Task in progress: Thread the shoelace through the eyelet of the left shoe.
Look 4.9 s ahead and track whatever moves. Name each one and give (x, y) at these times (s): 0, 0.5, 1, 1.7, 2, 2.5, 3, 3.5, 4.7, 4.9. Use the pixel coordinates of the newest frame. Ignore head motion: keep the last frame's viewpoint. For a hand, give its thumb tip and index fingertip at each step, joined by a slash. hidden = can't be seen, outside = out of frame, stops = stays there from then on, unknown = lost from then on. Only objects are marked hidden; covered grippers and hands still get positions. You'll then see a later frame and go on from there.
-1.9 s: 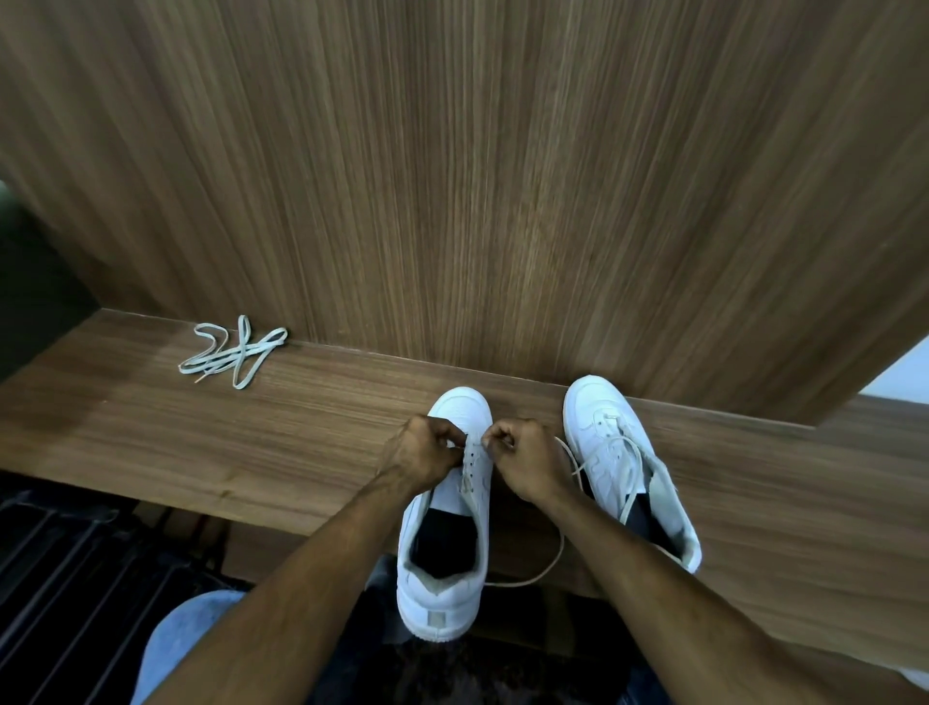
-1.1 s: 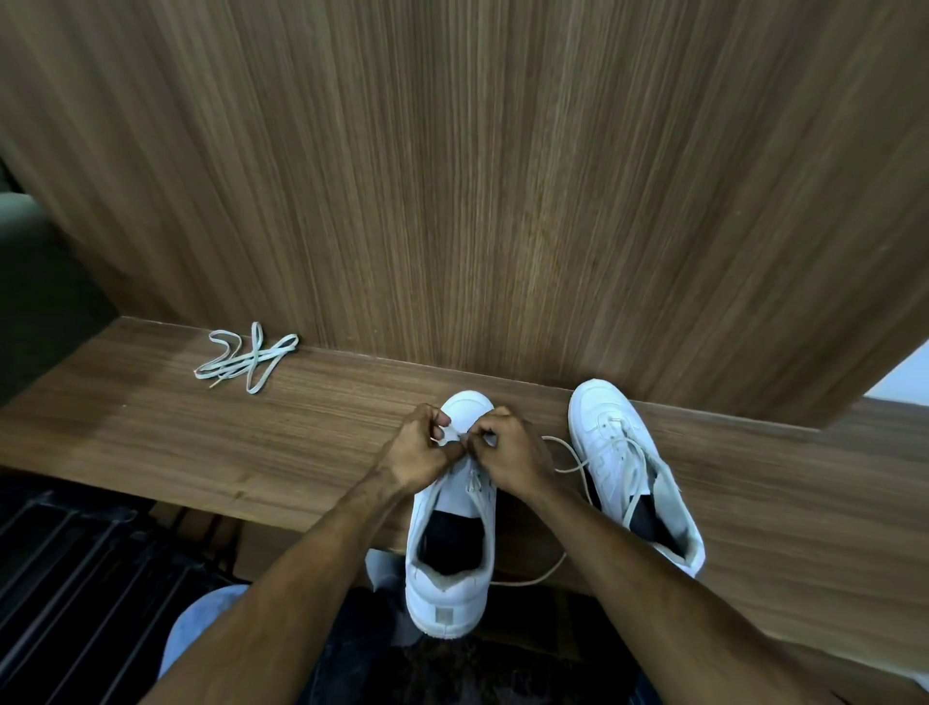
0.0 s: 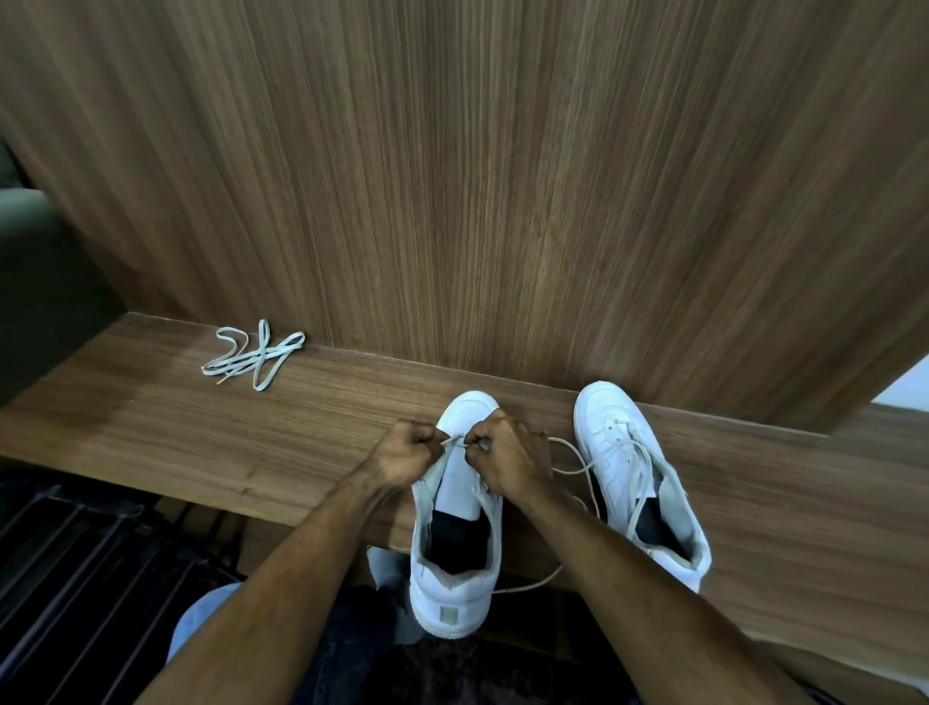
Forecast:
white shoelace: (563, 448) (556, 447) (452, 435) (535, 439) (444, 417) (471, 453) (447, 422) (451, 434) (475, 321) (473, 305)
left hand: (434, 449)/(455, 453) (442, 439)/(446, 446) (350, 338)/(355, 327) (440, 430)/(440, 444) (387, 315)/(398, 312) (441, 446)/(442, 401) (417, 355)/(420, 367) (411, 357)/(416, 370) (490, 99)/(502, 130) (468, 62)/(481, 91)
right hand: (469, 444)/(463, 448) (461, 438)/(457, 441) (448, 455)/(465, 447) (456, 467)/(468, 451) (454, 467)/(466, 451) (455, 469)/(468, 449) (461, 469)/(465, 444) (478, 465)/(496, 465) (550, 204)/(533, 194) (543, 209)/(525, 197)

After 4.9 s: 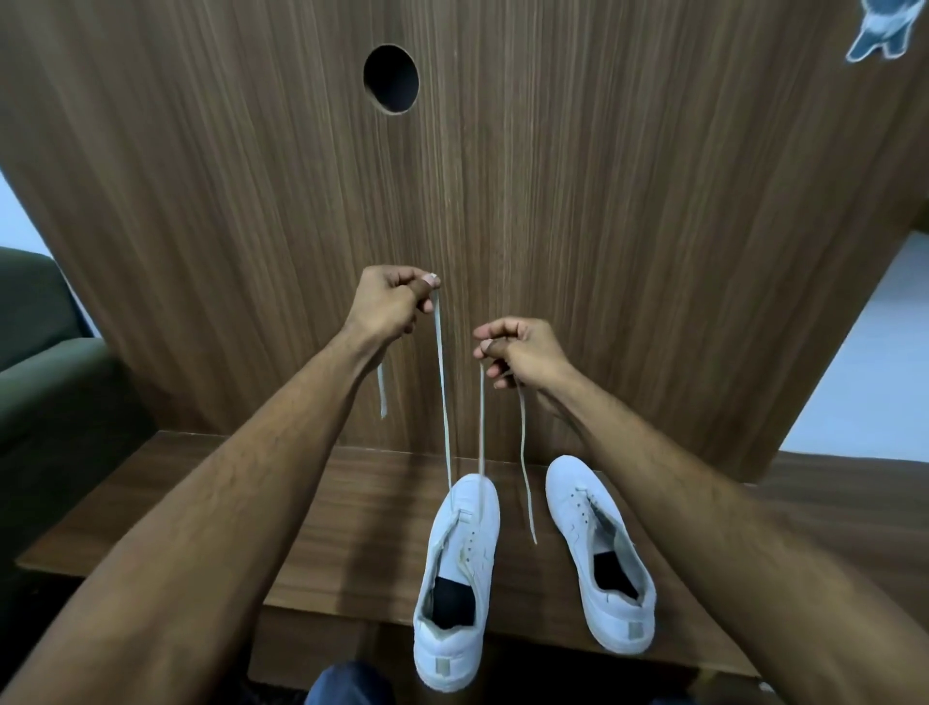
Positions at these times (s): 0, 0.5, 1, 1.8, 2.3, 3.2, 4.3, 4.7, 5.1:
white shoelace: (447, 414) (473, 362) (483, 416) (483, 428) (461, 473) (444, 500) (445, 494) (436, 503) (438, 494)
white sneaker: (456, 579) (456, 579) (456, 579) (456, 579) (456, 579) (485, 594) stops
left hand: (431, 273)/(440, 285) (465, 239)/(478, 244) (444, 332)/(437, 315) (420, 443)/(430, 455) (476, 514)/(472, 533) (451, 561)/(474, 554) (418, 491)/(431, 496) (391, 464)/(382, 451) (458, 542)/(457, 544)
right hand: (487, 348)/(476, 339) (480, 260)/(473, 249) (490, 301)/(487, 289) (549, 394)/(541, 381) (480, 518)/(470, 522) (491, 537)/(485, 536) (481, 562)/(503, 550) (483, 557)/(504, 565) (481, 557)/(508, 573)

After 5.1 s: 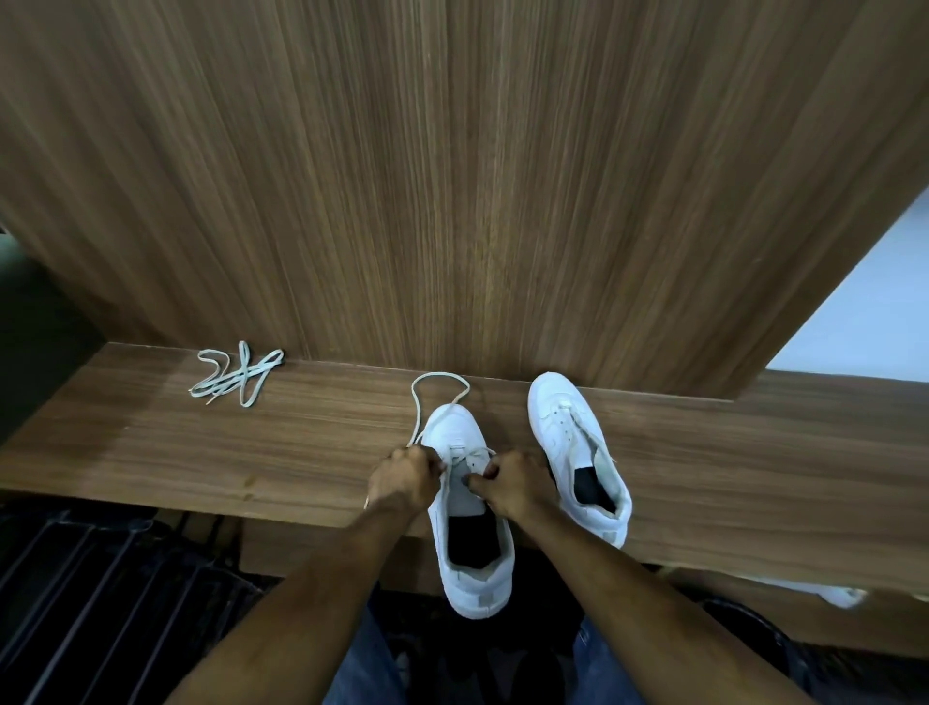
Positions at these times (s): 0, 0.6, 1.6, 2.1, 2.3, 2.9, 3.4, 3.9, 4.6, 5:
white shoelace: (418, 414) (416, 386) (416, 421) (421, 412) (484, 372) (470, 365) (406, 463) (389, 442) stops
left hand: (439, 461)/(437, 462) (328, 261)/(336, 253) (455, 361)/(457, 374) (410, 314)/(410, 323) (475, 360)/(480, 371) (415, 354)/(409, 368) (450, 389)/(446, 400) (459, 469)/(464, 465) (467, 459)/(467, 460) (466, 459)/(465, 455)
right hand: (462, 476)/(489, 491) (471, 474)/(501, 496) (473, 425)/(485, 425) (504, 394)/(512, 402) (494, 345)/(498, 365) (534, 351)/(525, 366) (445, 481)/(470, 467) (479, 475)/(474, 459) (483, 468)/(473, 476) (484, 459)/(481, 462)

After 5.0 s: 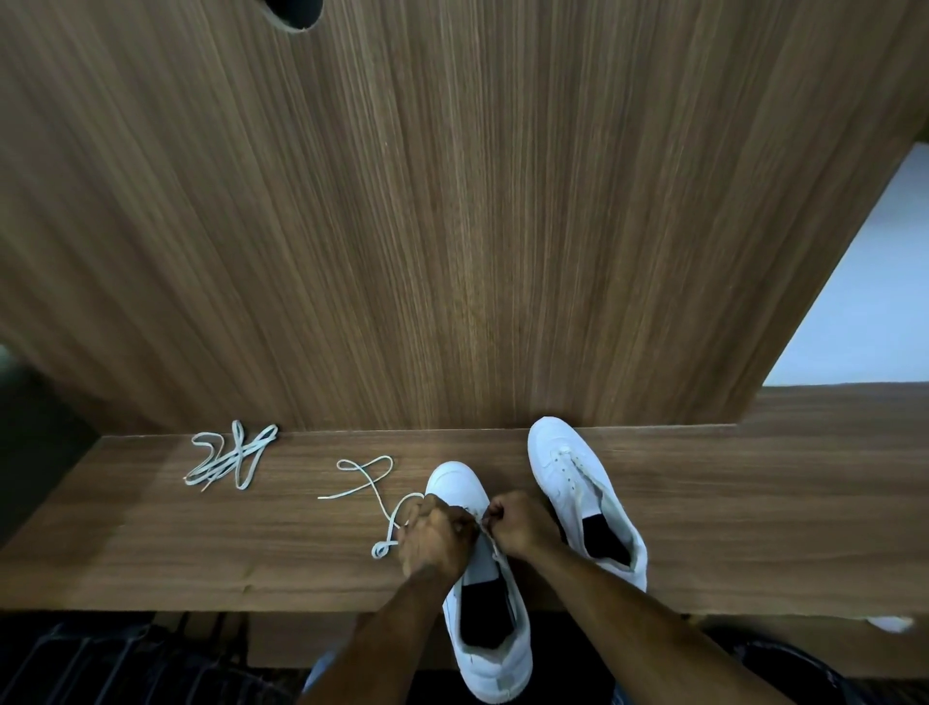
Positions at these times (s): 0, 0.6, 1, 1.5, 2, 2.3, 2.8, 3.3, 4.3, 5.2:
white shoelace: (389, 519) (476, 515) (458, 518) (495, 510) (457, 516) (484, 512) (458, 515) (464, 512) stops
left hand: (470, 522)/(469, 516) (462, 525)/(440, 507) (454, 526)/(436, 516) (457, 525)/(435, 521) (458, 530)/(442, 531) (460, 522)/(450, 533) (438, 538)/(444, 531) (422, 513)/(417, 514) (461, 490)/(464, 501) (456, 517)/(465, 526)
right hand: (488, 519)/(486, 522) (556, 434)/(545, 426) (489, 519)/(487, 521) (564, 408)/(558, 388) (494, 508)/(494, 513) (539, 466)/(533, 467) (489, 522)/(488, 521) (515, 514)/(505, 512) (504, 502)/(486, 486) (483, 507)/(477, 512)

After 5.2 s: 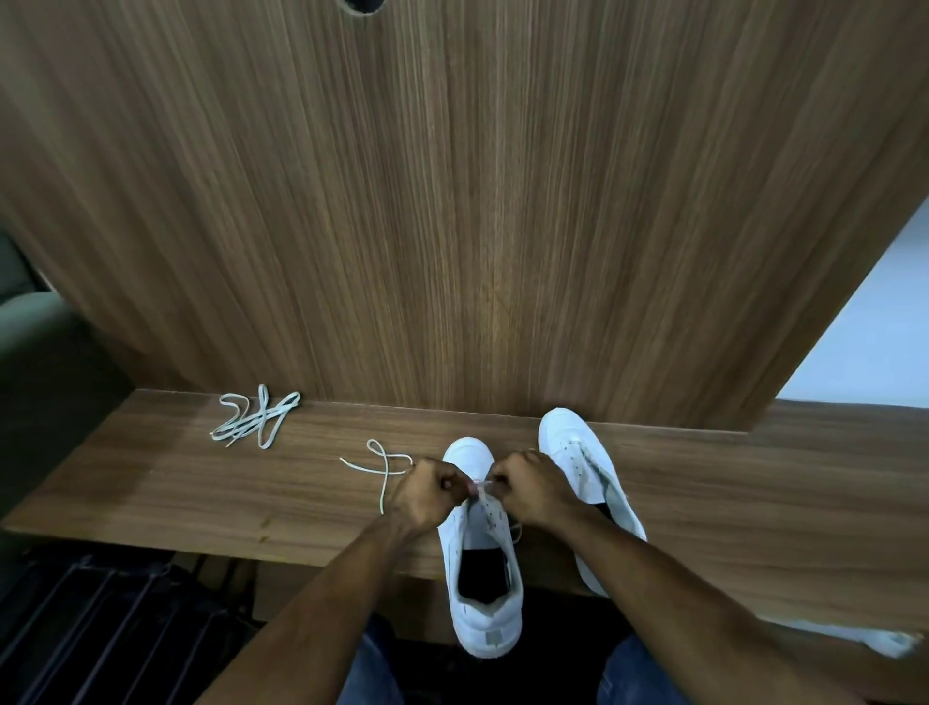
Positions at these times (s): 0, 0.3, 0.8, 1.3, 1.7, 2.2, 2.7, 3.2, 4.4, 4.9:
white shoelace: (476, 488) (483, 489) (469, 496) (460, 500) (467, 497) (423, 474) (443, 477) (428, 470) (402, 469) (435, 452)
left hand: (466, 490)/(475, 497) (464, 498)/(474, 505) (458, 511)/(464, 520) (450, 505)/(459, 512) (434, 486)/(445, 492) (391, 427)/(393, 426) (435, 447)/(441, 452) (423, 451)/(426, 467) (454, 465)/(452, 480) (463, 371)/(444, 394)
right hand: (493, 483)/(486, 487) (501, 494)/(481, 479) (489, 501)/(483, 511) (476, 504)/(465, 506) (469, 504)/(479, 492) (485, 509)/(499, 516) (478, 508)/(498, 518) (475, 509)/(496, 521) (474, 511)/(492, 518) (500, 403)/(498, 419)

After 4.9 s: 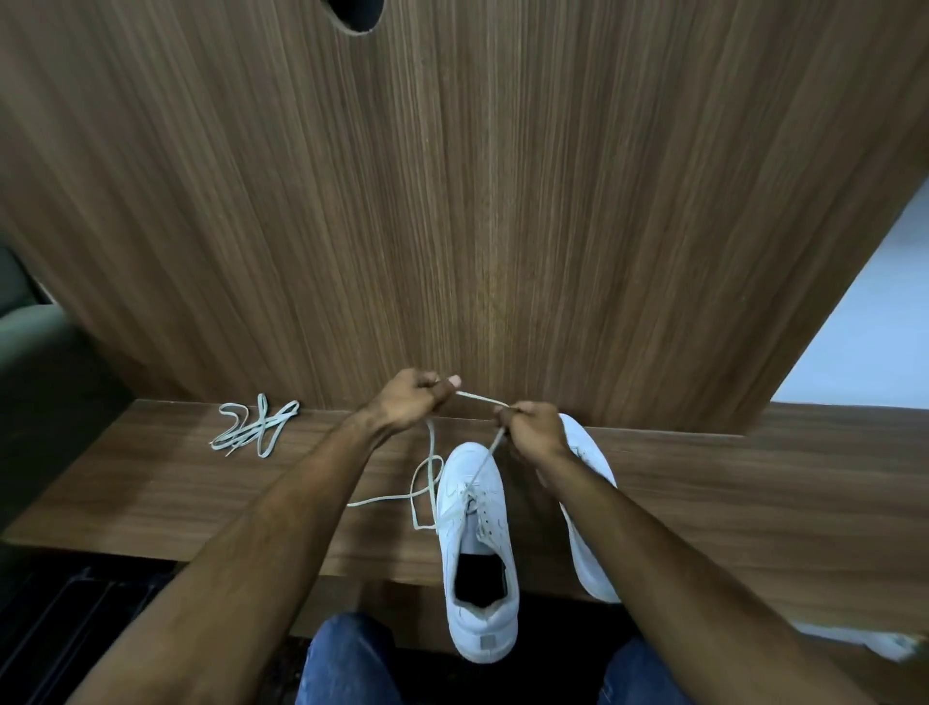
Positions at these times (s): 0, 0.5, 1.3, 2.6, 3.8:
white shoelace: (433, 458) (422, 490) (468, 430) (459, 465) (449, 474)
left hand: (460, 377)/(441, 400) (466, 422)/(456, 439) (418, 425)/(412, 440) (476, 500)/(472, 506) (481, 509)/(483, 508)
right hand: (497, 409)/(495, 425) (479, 440)/(466, 443) (529, 433)/(523, 441) (505, 519)/(491, 528) (499, 518)/(488, 525)

